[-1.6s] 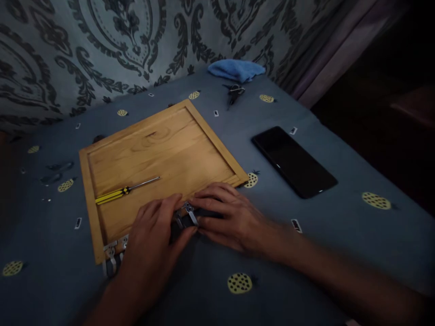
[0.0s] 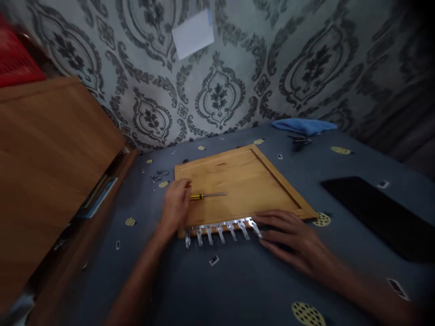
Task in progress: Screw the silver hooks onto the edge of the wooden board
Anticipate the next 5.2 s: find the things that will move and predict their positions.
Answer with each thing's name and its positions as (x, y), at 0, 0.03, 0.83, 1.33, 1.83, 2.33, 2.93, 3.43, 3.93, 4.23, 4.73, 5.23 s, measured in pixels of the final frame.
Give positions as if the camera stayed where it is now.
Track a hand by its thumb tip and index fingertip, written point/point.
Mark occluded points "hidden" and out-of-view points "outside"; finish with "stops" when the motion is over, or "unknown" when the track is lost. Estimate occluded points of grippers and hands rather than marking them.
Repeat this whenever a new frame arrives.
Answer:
left hand: (188, 188)/(193, 185) (180, 185)/(184, 184) unknown

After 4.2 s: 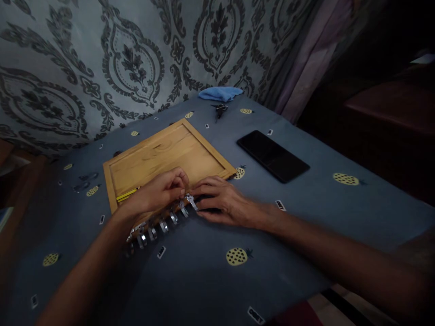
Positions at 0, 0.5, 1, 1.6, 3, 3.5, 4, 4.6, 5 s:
yellow and black screwdriver: (130, 193) (130, 193) (130, 193) (130, 193) (130, 193) (130, 193) (130, 193) (130, 193) (140, 187)
left hand: (186, 193)/(186, 188) (187, 194)/(189, 189) (187, 195)/(190, 188) (190, 192)/(187, 187) (193, 208)/(182, 183) (192, 209)/(180, 187) (193, 210)/(180, 189) (149, 187)/(147, 181) (122, 194)/(124, 200)
right hand: (197, 214)/(195, 214) (197, 214)/(195, 214) (197, 214)/(195, 214) (196, 214)/(195, 214) (203, 211)/(196, 213) stops

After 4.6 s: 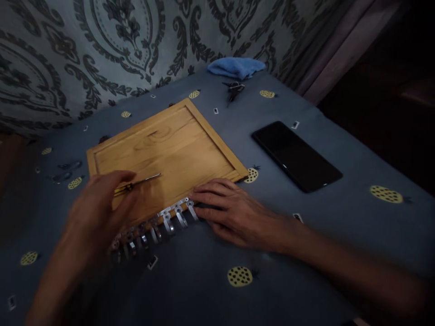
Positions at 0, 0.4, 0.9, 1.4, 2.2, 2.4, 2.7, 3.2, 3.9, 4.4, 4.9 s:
yellow and black screwdriver: (129, 186) (128, 186) (122, 176) (146, 208) (161, 198) (161, 197) (163, 197) (167, 190) stops
left hand: (139, 189)/(137, 180) (107, 192)/(110, 198) (102, 176)/(96, 167) (125, 207)/(127, 186) (147, 196)/(153, 181) (147, 195)/(152, 182) (149, 196)/(157, 183) (173, 186)/(175, 168) (169, 181)/(165, 155) (171, 186)/(168, 157) (172, 186)/(168, 156)

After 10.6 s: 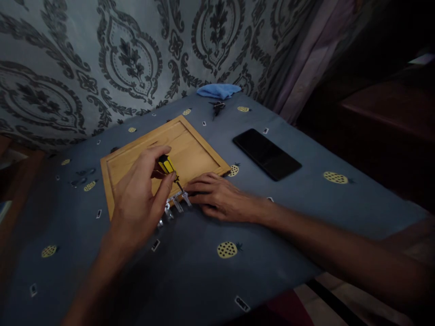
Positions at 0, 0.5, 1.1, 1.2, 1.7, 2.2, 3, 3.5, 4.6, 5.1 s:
left hand: (171, 172)/(171, 150) (173, 173)/(173, 156) (170, 174)/(174, 157) (169, 174)/(173, 155) (171, 175)/(174, 157) (172, 173)/(174, 155) (174, 173)/(175, 158) (166, 171)/(170, 155) (172, 172)/(175, 157) (173, 173)/(176, 159)

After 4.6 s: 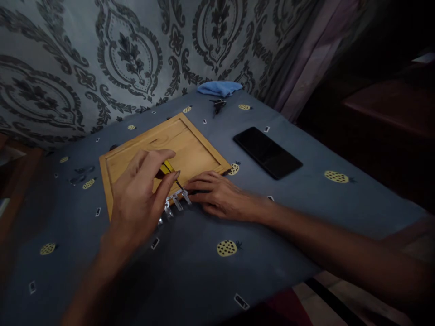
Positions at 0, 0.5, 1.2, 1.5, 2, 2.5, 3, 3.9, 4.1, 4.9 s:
right hand: (200, 204)/(185, 203) (199, 204)/(185, 203) (190, 211)/(186, 203) stops

